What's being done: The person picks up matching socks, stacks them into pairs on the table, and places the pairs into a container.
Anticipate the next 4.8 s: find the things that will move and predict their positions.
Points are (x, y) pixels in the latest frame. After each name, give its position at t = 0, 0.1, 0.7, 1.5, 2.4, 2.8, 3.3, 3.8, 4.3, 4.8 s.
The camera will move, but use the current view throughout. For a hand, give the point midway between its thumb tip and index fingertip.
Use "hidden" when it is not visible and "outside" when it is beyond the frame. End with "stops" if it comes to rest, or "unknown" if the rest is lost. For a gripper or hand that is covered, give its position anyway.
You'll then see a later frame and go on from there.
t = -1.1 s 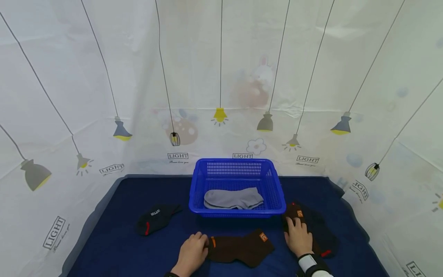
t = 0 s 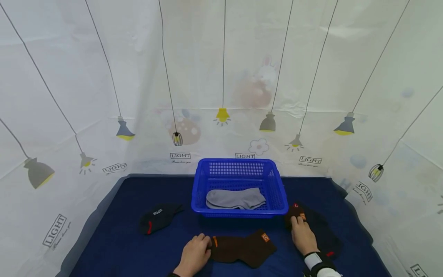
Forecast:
brown sock with orange marks: (293, 222) (293, 222) (291, 228) (265, 234) (234, 238) (232, 238) (237, 241) (241, 242) stops
left hand: (211, 245) (211, 244) (212, 245) (212, 245) (215, 243) (218, 243) (227, 232) (233, 235) (233, 231) (231, 234)
right hand: (290, 221) (291, 222) (290, 231) (267, 231) (240, 234) (239, 240) (248, 240) (250, 245) stops

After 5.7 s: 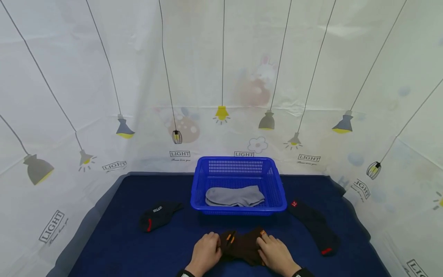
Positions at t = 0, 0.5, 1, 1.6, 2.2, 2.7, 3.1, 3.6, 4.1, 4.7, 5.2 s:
brown sock with orange marks: (242, 244) (237, 245) (229, 243) (230, 244) (239, 242) (244, 243) (251, 241) (254, 239) (247, 232) (244, 241) (243, 243)
left hand: (219, 243) (218, 245) (219, 243) (218, 244) (220, 241) (233, 250) (240, 251) (242, 250) (226, 236) (215, 235) (215, 234)
right hand: (258, 244) (246, 239) (230, 237) (230, 233) (229, 214) (234, 211) (251, 212) (262, 219) (267, 214) (268, 225) (266, 227)

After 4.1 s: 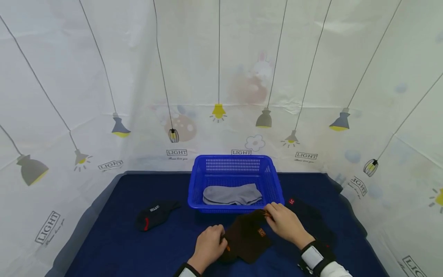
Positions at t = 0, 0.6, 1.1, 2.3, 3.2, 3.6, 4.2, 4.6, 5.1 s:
brown sock with orange marks: (244, 231) (242, 239) (240, 242) (239, 242) (238, 244) (238, 244) stops
left hand: (223, 235) (213, 234) (212, 233) (208, 241) (207, 239) (208, 236) (204, 235) stops
right hand: (264, 212) (265, 223) (263, 225) (262, 232) (265, 235) (259, 235) (247, 247) (248, 247) (247, 253)

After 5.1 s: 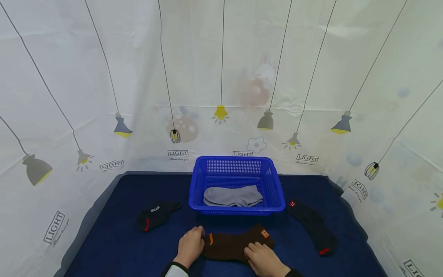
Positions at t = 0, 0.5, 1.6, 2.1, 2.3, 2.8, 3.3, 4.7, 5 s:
brown sock with orange marks: (235, 245) (235, 246) (237, 245) (236, 246) (236, 246) (236, 245) (238, 237) (238, 207) (238, 200)
left hand: (204, 234) (204, 234) (208, 238) (207, 238) (207, 237) (207, 235) (208, 230) (208, 200) (208, 193)
right hand: (247, 255) (254, 237) (259, 230) (258, 230) (258, 231) (260, 229) (264, 224) (264, 196) (263, 189)

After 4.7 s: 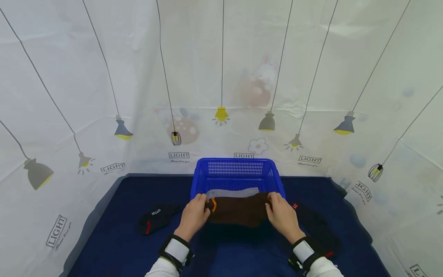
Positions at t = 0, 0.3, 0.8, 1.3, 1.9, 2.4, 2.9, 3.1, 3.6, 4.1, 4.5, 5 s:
brown sock with orange marks: (239, 210) (239, 203) (238, 191) (238, 189) (238, 190) (237, 193) (237, 195) stops
left hand: (209, 203) (210, 195) (211, 184) (215, 180) (216, 179) (217, 181) (218, 182) (218, 183) (217, 190) (217, 192) (216, 192) (216, 200)
right hand: (266, 198) (265, 191) (262, 180) (258, 179) (255, 180) (253, 182) (253, 185) (253, 186) (256, 192) (254, 189) (250, 189) (248, 196)

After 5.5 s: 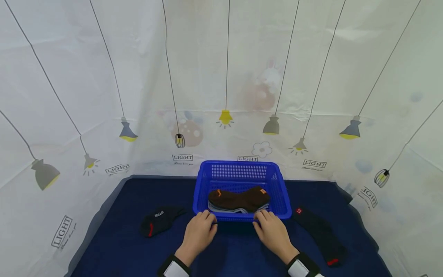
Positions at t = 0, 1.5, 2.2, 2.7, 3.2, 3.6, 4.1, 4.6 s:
black sock with white lettering: (162, 220) (162, 220) (163, 217) (163, 216) (164, 220) (165, 227) (179, 236) (199, 242)
left hand: (216, 220) (180, 218) (173, 212) (170, 215) (169, 218) (172, 224) (185, 233) (201, 238)
right hand: (254, 218) (252, 240) stops

